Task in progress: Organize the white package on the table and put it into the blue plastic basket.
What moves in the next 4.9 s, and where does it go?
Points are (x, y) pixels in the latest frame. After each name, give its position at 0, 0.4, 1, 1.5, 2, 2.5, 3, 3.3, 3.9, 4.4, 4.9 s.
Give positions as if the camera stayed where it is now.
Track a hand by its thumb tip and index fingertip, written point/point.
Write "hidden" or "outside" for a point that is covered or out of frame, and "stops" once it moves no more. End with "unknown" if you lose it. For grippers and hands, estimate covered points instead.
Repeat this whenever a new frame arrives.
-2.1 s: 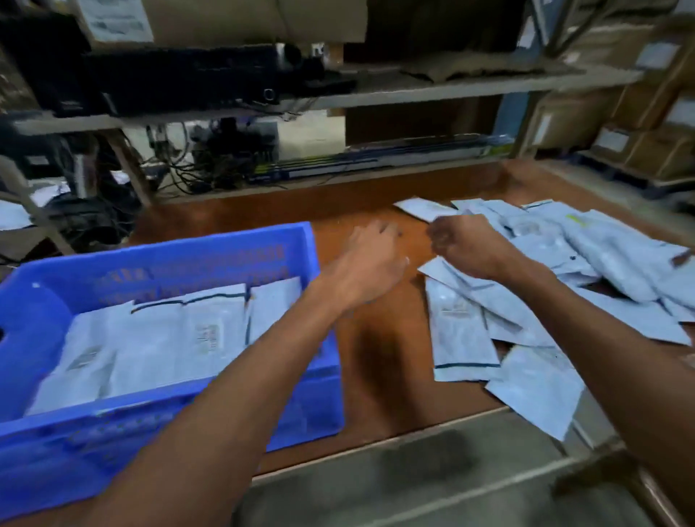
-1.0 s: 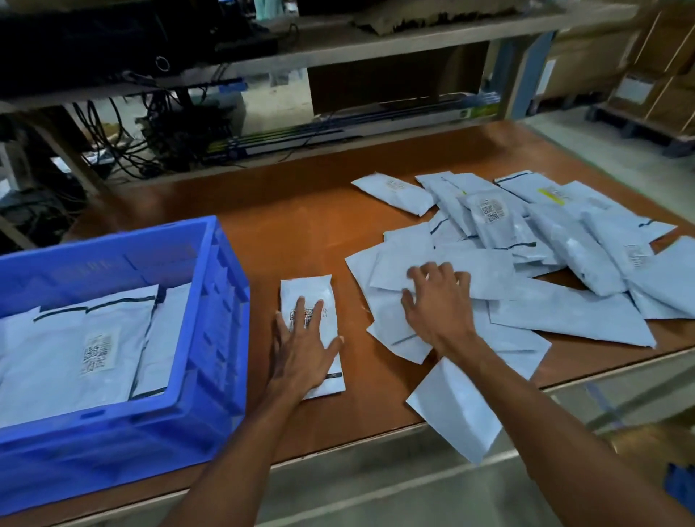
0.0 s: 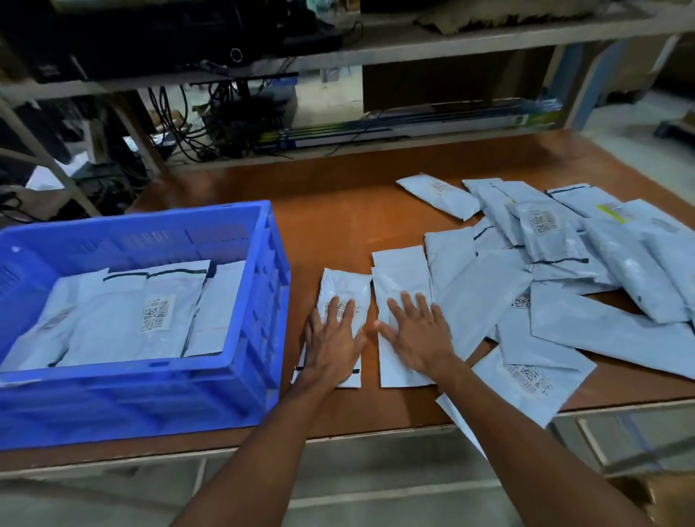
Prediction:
white package with black stripe and label: (339, 324) (336, 318) (115, 256) (160, 311) stops
plain white package: (404, 315) (400, 312) (162, 247) (212, 302) (215, 308) stops
plain white package: (448, 261) (448, 261) (448, 261) (448, 261) (448, 261) (416, 296) (360, 312) (353, 326) (355, 332) (342, 278) (49, 248)
plain white package: (483, 299) (483, 299) (483, 299) (483, 299) (483, 299) (485, 294) (441, 313) (425, 327) (418, 331) (410, 281) (140, 239)
left hand: (363, 326)/(349, 297) (359, 322)/(346, 292) (127, 251)/(116, 221) (172, 328)/(177, 282) (190, 231)/(188, 206) (432, 330)/(419, 305) (381, 328)/(378, 313) (378, 312)/(357, 284) (377, 325)/(371, 302) (347, 284)/(352, 261) (15, 249)/(25, 228)
right hand: (381, 320)/(391, 294) (396, 310)/(393, 285) (159, 249)/(162, 233) (191, 347)/(216, 272) (211, 217)/(224, 191) (454, 316)/(460, 296) (409, 317)/(416, 313) (398, 310)/(409, 282) (396, 323)/(402, 290) (404, 275)/(398, 236) (142, 240)/(95, 190)

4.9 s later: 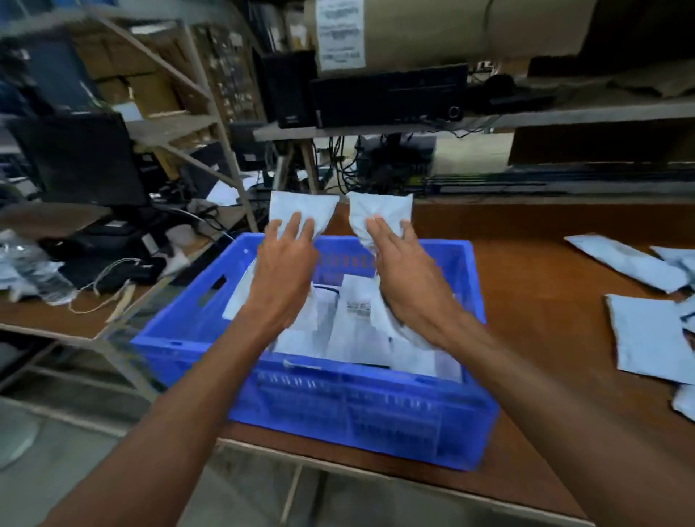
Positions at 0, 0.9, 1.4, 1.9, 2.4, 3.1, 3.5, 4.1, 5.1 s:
plain white package: (285, 255) (264, 321) (262, 310) (262, 310) (262, 310) (262, 310) (262, 310) (262, 310) hidden
plain white package: (389, 261) (307, 318) stops
small white package: (649, 337) (649, 337) (649, 337) (649, 337) (631, 326) (548, 377) (537, 379) (549, 304) (270, 315)
long white package with label: outside outside outside outside outside (655, 365) (627, 362) (648, 297) (414, 324)
left hand: (293, 254)/(303, 238) (270, 321)/(276, 294) (402, 264)/(407, 242) outside/(687, 391) (663, 360)/(648, 336) (597, 385)/(556, 352) (575, 379)/(559, 343) (600, 295)/(583, 256) (274, 303)/(276, 282)
right hand: (397, 262)/(372, 216) (289, 336)/(300, 298) (449, 240)/(444, 233) outside outside (649, 386)/(647, 361) (618, 374)/(609, 347) (630, 281)/(619, 253) (388, 326)/(408, 305)

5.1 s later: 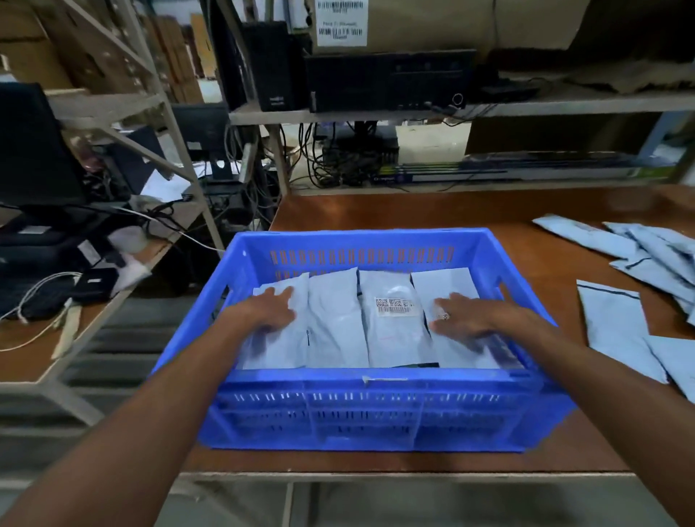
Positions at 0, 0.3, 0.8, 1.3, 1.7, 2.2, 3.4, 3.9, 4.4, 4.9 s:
small white package: (278, 323) (274, 324) (265, 311) (265, 311) (265, 311) (265, 311) (265, 311) (265, 311) hidden hidden
white package with black stripe: (617, 326) (617, 326) (617, 326) (602, 327) (551, 338) (556, 339) (334, 313) (326, 319) (339, 309) (339, 309)
white package with label: (678, 361) (678, 361) (678, 361) outside outside (673, 372) (393, 315) (403, 320) stops
left hand: (291, 310)/(284, 285) (283, 315)/(284, 286) (564, 247)/(562, 225) (658, 355)/(647, 327) (621, 348)/(587, 320) (600, 352)/(589, 325) (355, 305)/(345, 274) (361, 289)/(343, 265) (653, 301)/(631, 281) (668, 275)/(650, 254)
right hand: (431, 320)/(439, 296) (426, 333)/(433, 302) (622, 247)/(607, 249) outside (672, 368)/(662, 339) (660, 358)/(644, 333) (373, 316)/(373, 282) (380, 277)/(388, 257) (691, 312)/(680, 306) outside

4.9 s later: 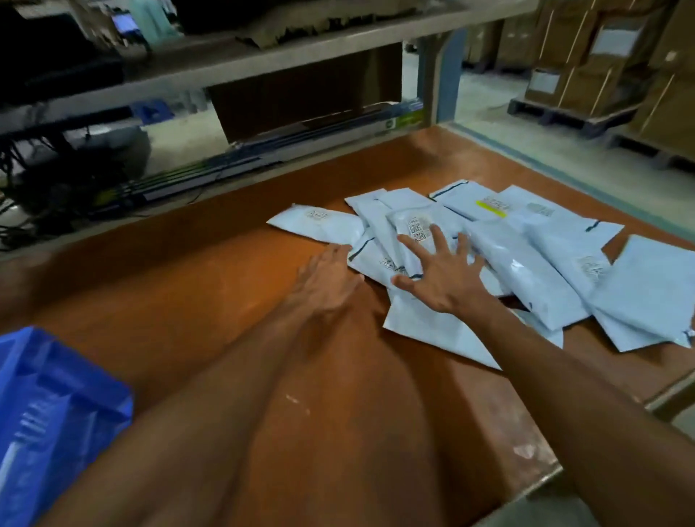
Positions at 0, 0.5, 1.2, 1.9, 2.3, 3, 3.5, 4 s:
white package with faint label: (317, 224) (313, 225) (230, 377) (227, 435) (205, 450) outside outside outside
crinkled white package with label and stripe: (424, 237) (414, 236) (321, 353) (298, 429) (295, 403) outside outside outside
left hand: (360, 272)/(347, 247) (357, 247)/(351, 233) (259, 441)/(259, 404) (258, 442)/(239, 396) (219, 454)/(212, 407) outside outside outside
right hand: (391, 275)/(403, 235) (387, 279)/(397, 251) (305, 398)/(304, 361) (271, 458)/(283, 398) (294, 439)/(285, 386) outside outside outside

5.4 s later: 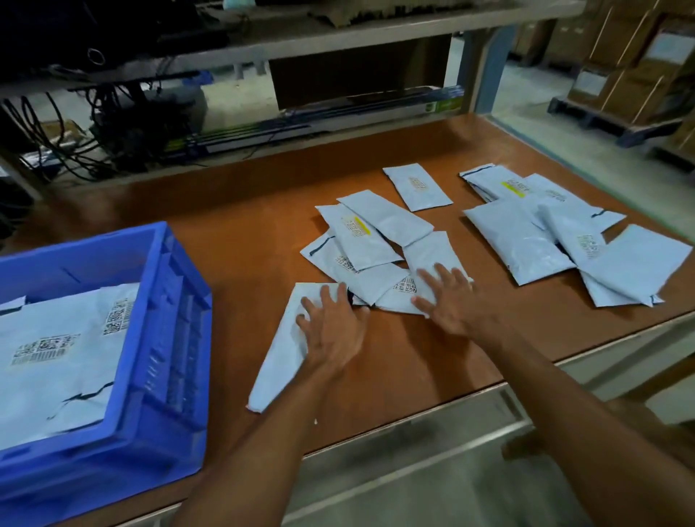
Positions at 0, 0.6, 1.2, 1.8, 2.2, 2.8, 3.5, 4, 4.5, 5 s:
long plain white package: (293, 346) (291, 354) (191, 281) outside outside stops
plain white package: (437, 266) (426, 296) (323, 221) outside (46, 358) (38, 357) stops
white package with black stripe and label: (347, 266) (347, 266) (347, 266) (347, 266) (347, 266) (347, 266) (323, 266) (293, 323) (292, 326) (221, 264)
white package with label: (404, 293) (404, 293) (404, 293) (404, 293) (404, 293) (404, 293) (409, 307) (370, 349) (375, 348) (306, 268)
left hand: (362, 307)/(341, 284) (322, 341)/(317, 314) (218, 252)/(214, 217) outside outside (123, 252)/(118, 217) (364, 301)/(362, 285) (306, 341)/(297, 326) (314, 334)/(307, 311) (237, 271)/(228, 234)
right hand: (414, 296)/(421, 270) (407, 308)/(412, 283) (313, 245)/(314, 210) outside outside/(21, 323) (167, 224)/(175, 205) (401, 318)/(389, 294) (341, 347)/(347, 310) (340, 343)/(339, 315) (282, 273)/(278, 238)

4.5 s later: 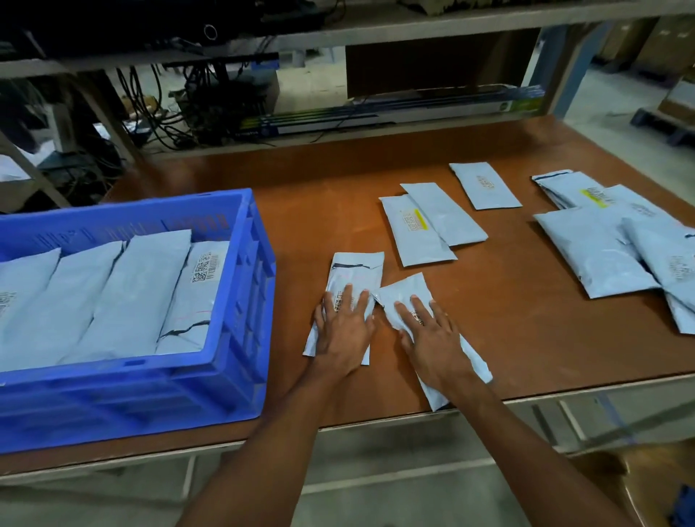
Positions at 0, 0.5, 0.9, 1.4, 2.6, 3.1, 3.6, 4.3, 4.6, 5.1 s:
white package with black stripe and label: (347, 304) (303, 232) (10, 234) (5, 305) (16, 286) stops
white package with label: (429, 337) (376, 247) (102, 222) (203, 285) (196, 284) stops
white package with yellow mark: (417, 229) (417, 229) (417, 229) (417, 229) (417, 229) (415, 228) (386, 250) (364, 308) (349, 312) (94, 203)
plain white package: (445, 213) (445, 213) (445, 213) (445, 213) (445, 213) (439, 210) (443, 232) (424, 309) (418, 307) (212, 194)
left hand: (370, 314)/(365, 291) (323, 239)/(317, 204) (5, 247)/(7, 212) (10, 312)/(17, 279) (417, 295)/(408, 269) (440, 239)/(426, 214) (406, 271)/(397, 245) (393, 310)/(376, 280) (368, 311)/(361, 281) (86, 200)/(80, 158)
right hand: (397, 325)/(397, 300) (361, 246)/(361, 213) (99, 216)/(100, 186) (166, 278)/(197, 247) (457, 285)/(453, 285) (445, 224)/(448, 205) (439, 263)/(440, 248) (410, 313)/(415, 287) (417, 325)/(412, 306) (178, 199)/(184, 168)

